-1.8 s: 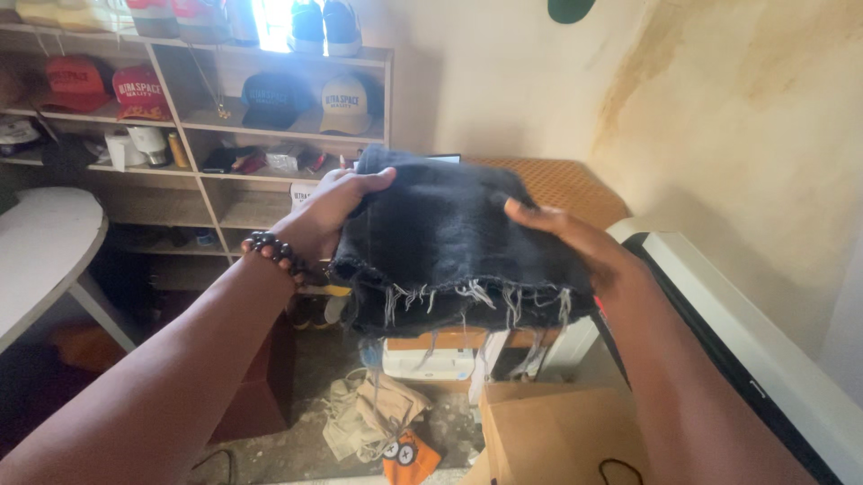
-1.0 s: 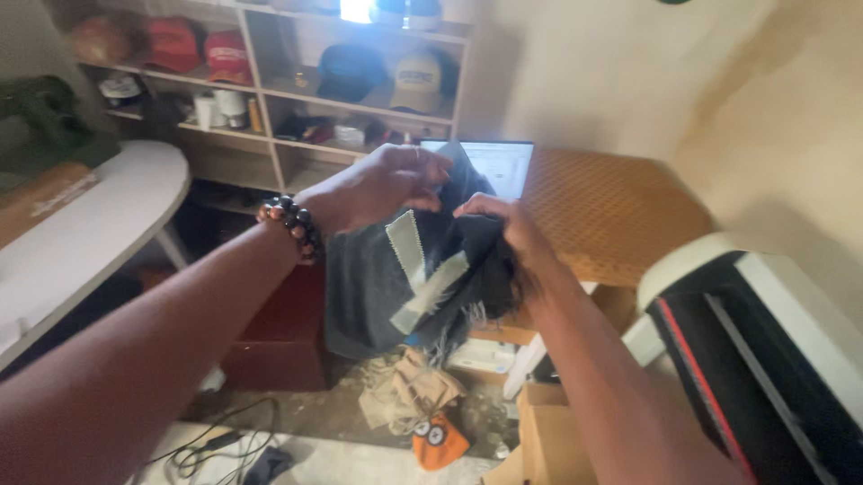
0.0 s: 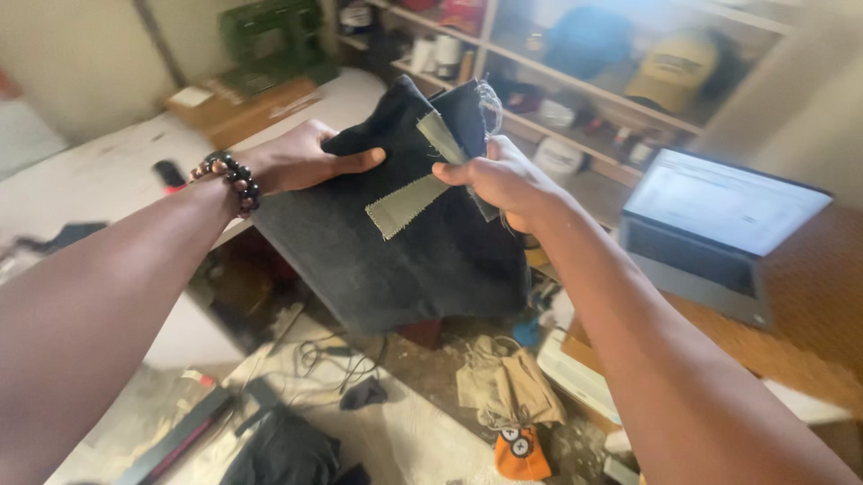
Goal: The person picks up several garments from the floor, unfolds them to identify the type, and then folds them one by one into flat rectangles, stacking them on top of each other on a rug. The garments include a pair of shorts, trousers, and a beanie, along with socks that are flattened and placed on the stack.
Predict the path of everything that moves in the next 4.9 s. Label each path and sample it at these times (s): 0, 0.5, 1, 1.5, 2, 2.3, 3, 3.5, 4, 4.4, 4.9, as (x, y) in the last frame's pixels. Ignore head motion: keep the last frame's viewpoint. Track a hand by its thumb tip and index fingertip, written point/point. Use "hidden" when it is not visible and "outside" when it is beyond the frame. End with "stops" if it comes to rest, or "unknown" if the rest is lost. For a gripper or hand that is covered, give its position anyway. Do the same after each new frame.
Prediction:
black frayed denim shorts with olive patch: (398, 222) (260, 272) (131, 391) outside outside outside outside outside outside outside outside
left hand: (378, 164)/(354, 171) (121, 306)/(188, 296) outside/(60, 435) outside outside outside outside outside outside outside (297, 452)/(296, 463)
right hand: (436, 174)/(468, 146) (249, 205)/(254, 207) (186, 287)/(193, 294) (134, 403)/(178, 378) outside outside outside outside outside outside (319, 435)/(330, 415)

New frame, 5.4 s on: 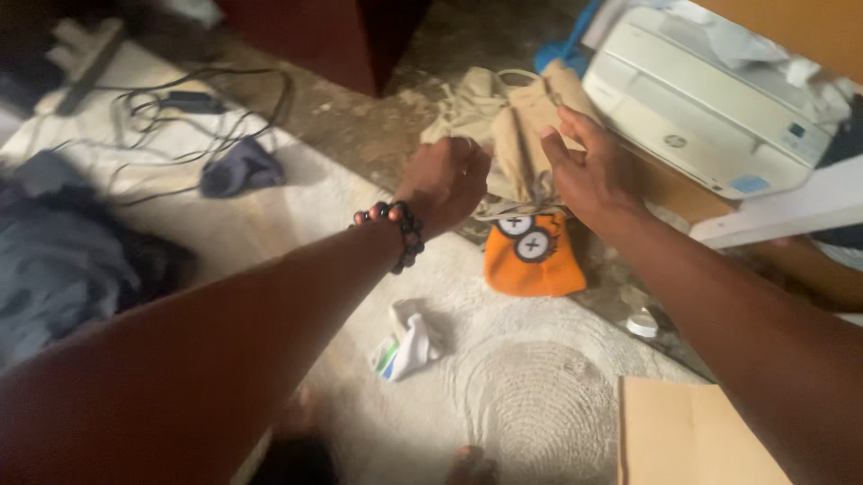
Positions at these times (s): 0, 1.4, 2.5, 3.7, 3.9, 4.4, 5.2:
left hand: (488, 150)/(474, 180) (524, 114)/(519, 120) unknown
right hand: (543, 133)/(562, 108) (541, 142)/(542, 145) unknown

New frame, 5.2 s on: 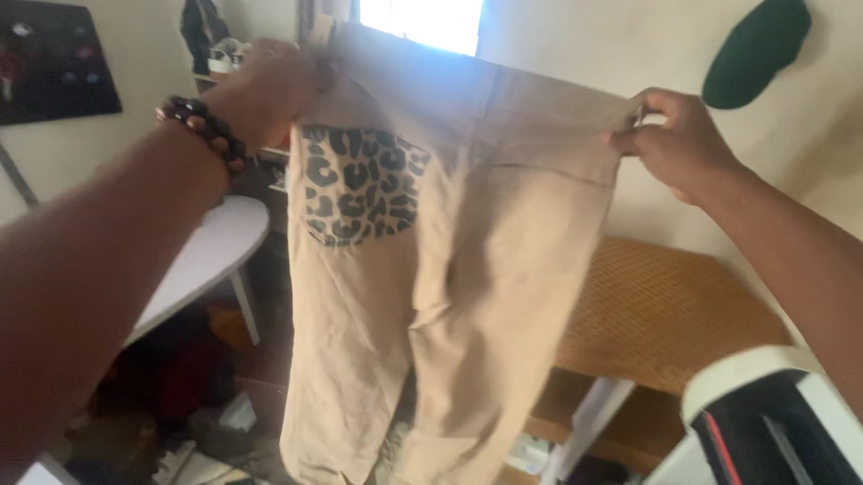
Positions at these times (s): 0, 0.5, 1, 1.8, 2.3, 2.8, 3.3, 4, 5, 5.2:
tan trousers with leopard-print pocket: (438, 269) (460, 286) (461, 288) (471, 276) (505, 278) (536, 298) (458, 291) (506, 253) (510, 303) (485, 290)
left hand: (331, 68)/(329, 79) (341, 98)/(354, 100) (378, 87)/(390, 78) (473, 113)/(460, 135) (446, 118)/(476, 82) (446, 177)/(493, 199) (416, 157)/(421, 169) (435, 137)/(415, 160) (435, 155)/(445, 159) (425, 129)/(436, 138)
right hand: (607, 148)/(614, 133) (641, 130)/(637, 121) (666, 121)/(657, 90) (569, 106)/(529, 110) (614, 123)/(575, 140) (604, 118)/(592, 137) (579, 215)/(584, 180) (625, 156)/(654, 109) (587, 169)/(572, 167) (565, 215)/(582, 169)

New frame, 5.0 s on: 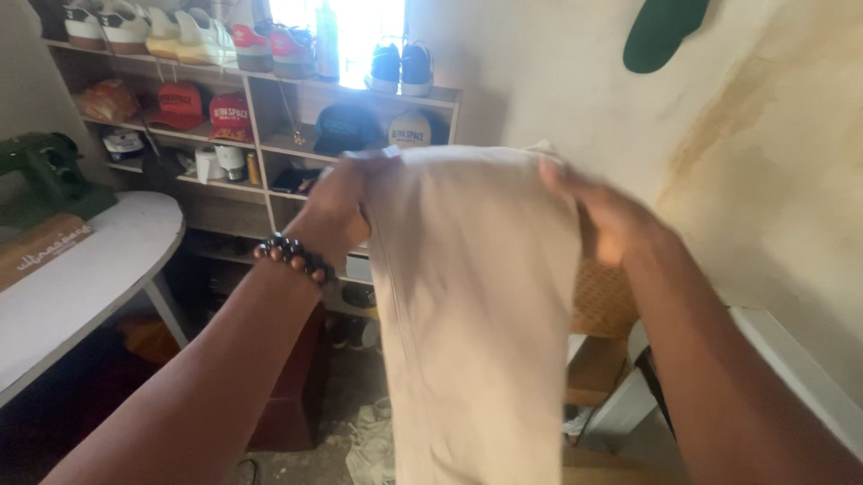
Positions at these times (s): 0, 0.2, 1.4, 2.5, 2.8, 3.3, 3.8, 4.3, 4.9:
tan trousers with leopard-print pocket: (475, 303) (450, 292) (445, 258) (495, 263) (471, 225) (388, 253) (362, 310) (202, 311) outside
left hand: (398, 157)/(406, 160) (387, 130)/(398, 139) (366, 110)/(382, 119) (429, 275)/(427, 148) (405, 187)/(394, 161) (412, 167)/(402, 179) (364, 242)/(346, 226) (151, 232)/(164, 257) outside
right hand: (546, 175)/(529, 169) (526, 219)/(538, 171) (514, 185)/(501, 190) (560, 209)/(553, 212) (578, 168)/(546, 184) (439, 190)/(437, 197) (405, 269)/(387, 241) (276, 267)/(281, 227) (128, 432)/(117, 451)

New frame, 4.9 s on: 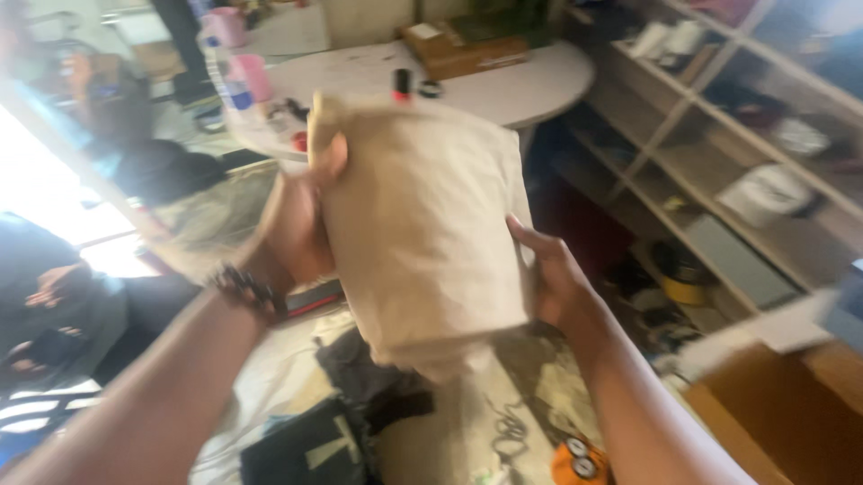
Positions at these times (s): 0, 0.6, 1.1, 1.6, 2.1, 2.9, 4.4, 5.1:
tan trousers with leopard-print pocket: (425, 229) (326, 287) (328, 340) (331, 337) (333, 337) (334, 338) hidden (369, 329)
left hand: (343, 144)/(390, 160) (264, 270)/(287, 271) (289, 332)/(298, 338) (311, 327)/(299, 312) (330, 329)/(310, 317) (331, 330)/(311, 317) (527, 409)/(526, 398) (548, 389)/(548, 361)
right hand: (510, 225)/(483, 231) (363, 253)/(362, 262) (352, 311)/(355, 317) (332, 317)/(331, 302) (333, 324)/(328, 309) (334, 324)/(331, 308) (538, 422)/(563, 405) (567, 377)/(556, 379)

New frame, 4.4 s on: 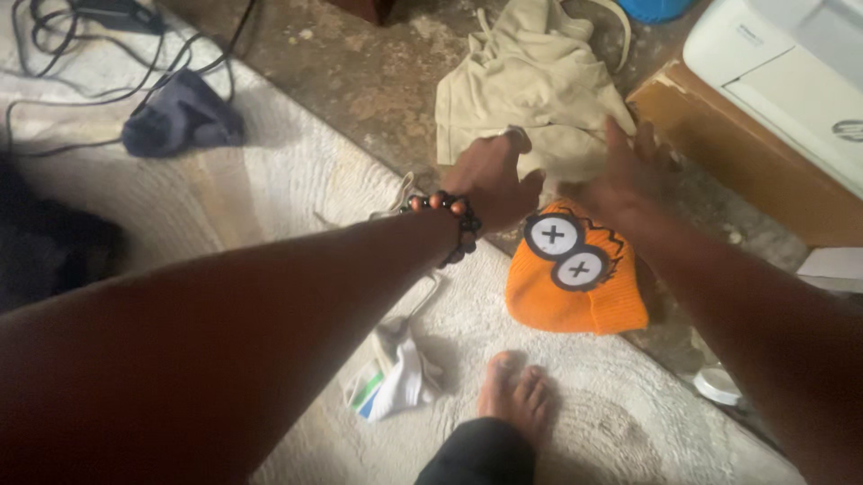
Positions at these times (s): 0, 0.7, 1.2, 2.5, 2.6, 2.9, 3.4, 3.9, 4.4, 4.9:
beige elastic-waist shorts: (537, 101) (701, 50) hidden hidden hidden hidden hidden hidden hidden hidden
left hand: (539, 176)/(522, 148) (828, 24)/outside unknown
right hand: (555, 185)/(608, 115) outside unknown

